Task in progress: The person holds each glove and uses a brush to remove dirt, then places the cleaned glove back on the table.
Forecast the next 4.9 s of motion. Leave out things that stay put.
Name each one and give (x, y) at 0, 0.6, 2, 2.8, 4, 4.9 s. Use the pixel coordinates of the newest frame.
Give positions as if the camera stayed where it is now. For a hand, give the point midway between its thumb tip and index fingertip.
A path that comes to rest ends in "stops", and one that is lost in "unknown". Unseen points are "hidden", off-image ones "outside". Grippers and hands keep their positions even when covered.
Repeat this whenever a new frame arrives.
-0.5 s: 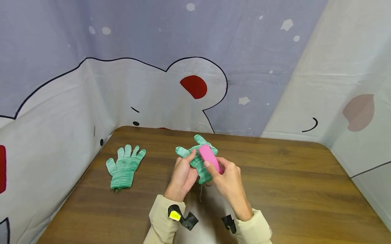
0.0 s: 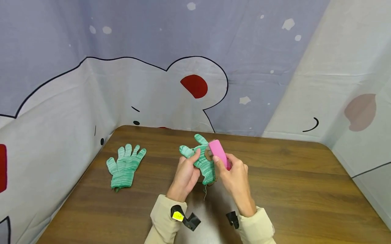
green knit glove: (202, 160) (199, 159) (198, 157) (198, 159) (195, 161) (188, 164)
pink brush: (224, 163) (224, 163) (220, 162) (221, 163) (219, 162) (231, 169)
left hand: (202, 147) (200, 145) (196, 144) (201, 146) (195, 146) (187, 151)
right hand: (217, 156) (214, 155) (213, 155) (213, 156) (213, 157) (225, 164)

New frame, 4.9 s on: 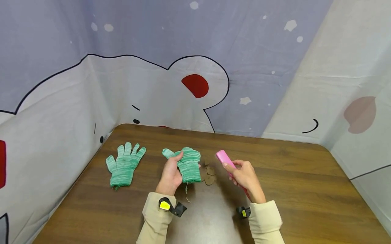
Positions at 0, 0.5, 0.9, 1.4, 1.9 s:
green knit glove: (188, 163) (177, 162) (168, 161) (164, 163) hidden
pink brush: (230, 169) (266, 174) (296, 180) (286, 180) hidden
left hand: (187, 150) (180, 153) (170, 153) (162, 153) unknown
right hand: (225, 164) (266, 164) (293, 172) (283, 176) unknown

